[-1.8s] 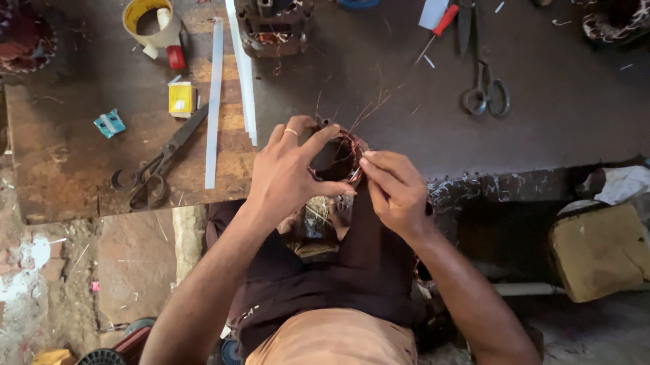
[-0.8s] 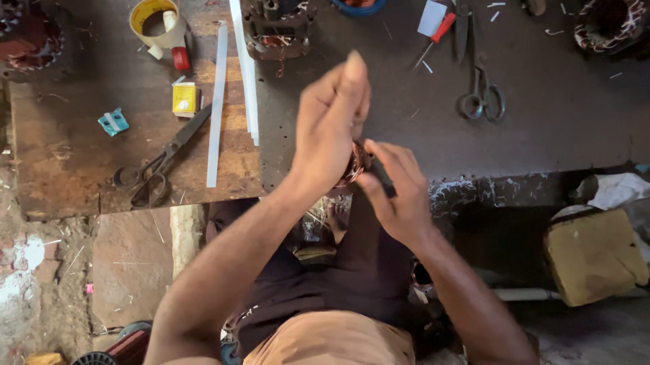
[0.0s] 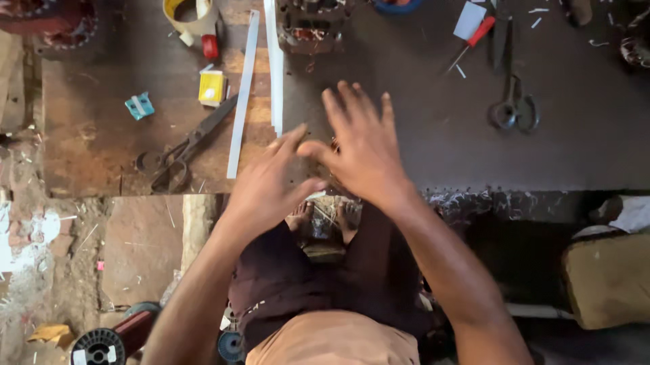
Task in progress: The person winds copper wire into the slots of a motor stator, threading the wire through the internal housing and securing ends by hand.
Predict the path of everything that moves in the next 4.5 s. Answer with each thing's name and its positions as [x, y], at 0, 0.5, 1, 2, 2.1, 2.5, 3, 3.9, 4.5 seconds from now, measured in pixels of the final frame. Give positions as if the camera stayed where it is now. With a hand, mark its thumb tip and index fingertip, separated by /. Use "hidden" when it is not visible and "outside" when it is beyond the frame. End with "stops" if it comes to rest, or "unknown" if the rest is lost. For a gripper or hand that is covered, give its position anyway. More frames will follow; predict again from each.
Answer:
motor stator with copper windings: [331, 154] [361, 155] [356, 155] stops
left hand: [324, 183]/[300, 124] [274, 245]/[305, 236] [341, 221]/[319, 182] [363, 230]/[369, 237] [363, 229]/[370, 226] [347, 200]/[365, 205] [344, 222]/[346, 211] [353, 215]/[361, 206] [349, 226]/[366, 208]
right hand: [301, 143]/[333, 84] [420, 163]/[413, 148] [392, 189]/[397, 169] [364, 227]/[358, 212] [372, 215]/[362, 212] [361, 245]/[361, 242] [371, 230]/[373, 223] [386, 198]/[383, 196] [377, 232]/[374, 227]

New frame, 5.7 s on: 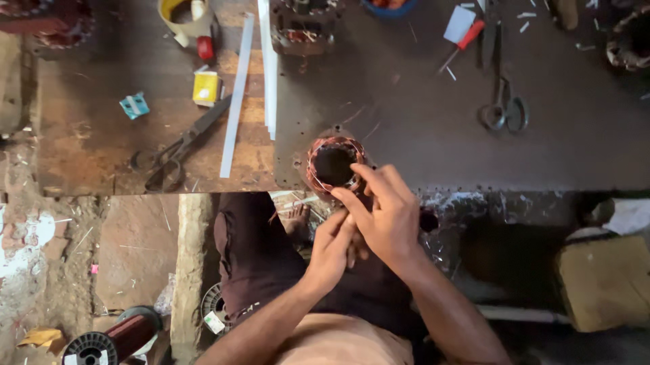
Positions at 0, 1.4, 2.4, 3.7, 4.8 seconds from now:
left hand: [348, 215]/[361, 218] [323, 199]/[330, 223] [334, 246]/[345, 257] [356, 249]/[359, 257] [341, 232]/[343, 239]
right hand: [344, 189]/[355, 168] [359, 256]/[354, 252] [502, 180]/[496, 184] [350, 226]/[343, 215] [354, 227]/[350, 212]

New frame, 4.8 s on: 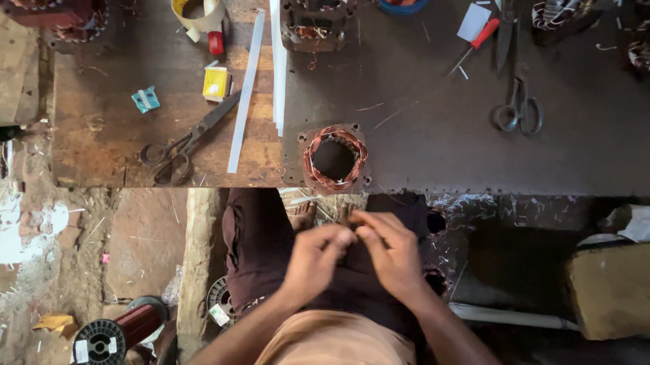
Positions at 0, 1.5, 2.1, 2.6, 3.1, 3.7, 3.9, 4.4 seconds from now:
left hand: [348, 235]/[350, 242] [329, 235]/[347, 212] [338, 224]/[346, 216] [282, 214]/[281, 187] [338, 209]/[366, 213] [359, 237]/[366, 251] [347, 230]/[355, 224] [339, 217]/[354, 224]
right hand: [361, 231]/[358, 216] [355, 232]/[354, 225] [378, 196]/[376, 181] [358, 253]/[353, 232] [359, 180]/[361, 167] [370, 223]/[361, 214] [368, 212]/[359, 212] [358, 251]/[355, 245]

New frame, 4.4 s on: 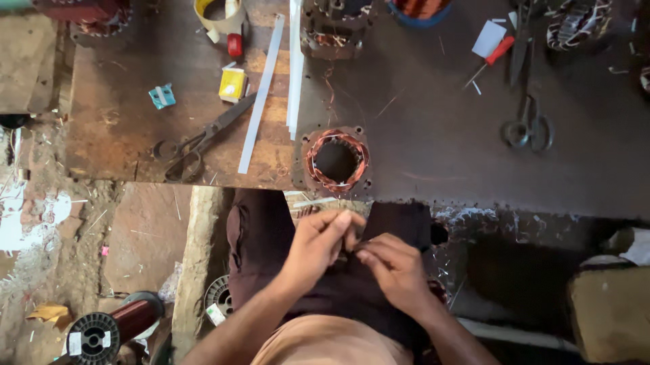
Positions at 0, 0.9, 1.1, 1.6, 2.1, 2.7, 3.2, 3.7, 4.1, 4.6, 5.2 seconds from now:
left hand: [345, 215]/[360, 223] [345, 216]/[350, 208] [347, 214]/[354, 205] [340, 227]/[354, 205] [332, 219]/[352, 208] [301, 201]/[295, 177] [323, 209]/[340, 207] [345, 204]/[366, 208] [354, 240]/[357, 251] [329, 207]/[350, 210] [338, 233]/[339, 221]
right hand: [362, 249]/[359, 244] [397, 211]/[397, 207] [341, 231]/[346, 230] [347, 223]/[346, 219] [385, 203]/[379, 195] [371, 218]/[372, 203] [404, 195]/[400, 189] [369, 245]/[364, 239] [350, 231]/[343, 223] [344, 255]/[345, 250] [361, 239]/[361, 233]

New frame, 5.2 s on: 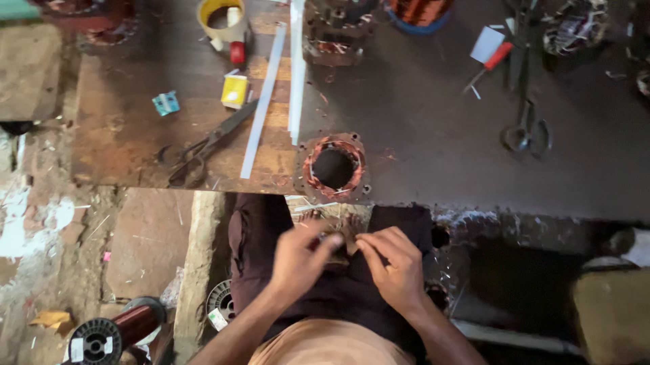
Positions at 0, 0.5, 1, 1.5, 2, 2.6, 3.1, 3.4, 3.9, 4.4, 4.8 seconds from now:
motor stator with copper windings: [334, 167] [334, 167] [334, 167] [334, 167] [334, 167] [334, 167] [331, 174] [356, 167] [385, 200] [384, 217] [383, 182]
left hand: [336, 236]/[337, 224] [341, 224]/[347, 217] [340, 227]/[348, 216] [326, 237]/[346, 214] [334, 233]/[348, 218] [313, 231]/[316, 227] [313, 218]/[309, 193] [318, 221]/[326, 206] [338, 199]/[341, 144] [324, 179]/[333, 172] [325, 167]/[327, 165]
right hand: [359, 242]/[359, 235] [394, 212]/[392, 208] [374, 213]/[372, 209] [356, 237]/[353, 229] [389, 225]/[377, 227] [357, 221]/[346, 229] [353, 209]/[345, 179] [376, 207]/[374, 181] [408, 239]/[408, 216] [419, 247]/[408, 230] [441, 191]/[406, 179]

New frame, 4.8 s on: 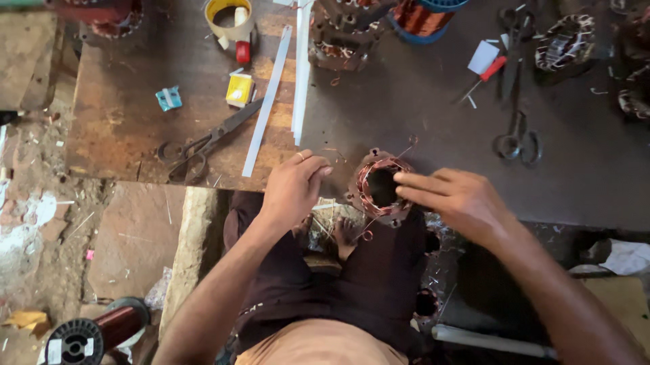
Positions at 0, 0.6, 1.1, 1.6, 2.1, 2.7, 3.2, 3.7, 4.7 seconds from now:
motor stator with copper windings: [383, 186] [382, 187] [397, 178] [393, 176] stops
left hand: [325, 170]/[327, 167] [346, 221]/[345, 194] [391, 261]/[389, 224] [364, 225]/[375, 217] [360, 214]/[362, 206] [353, 210]/[357, 217] [349, 213]/[352, 202] [352, 211]/[354, 219] [329, 229]/[334, 235]
right hand: [438, 197]/[404, 184] [401, 242]/[410, 211] [462, 176]/[453, 152] [383, 230]/[382, 221] [373, 224]/[374, 219] [365, 221]/[365, 221] [362, 220]/[363, 219] [361, 224]/[363, 219] [407, 169]/[431, 163]

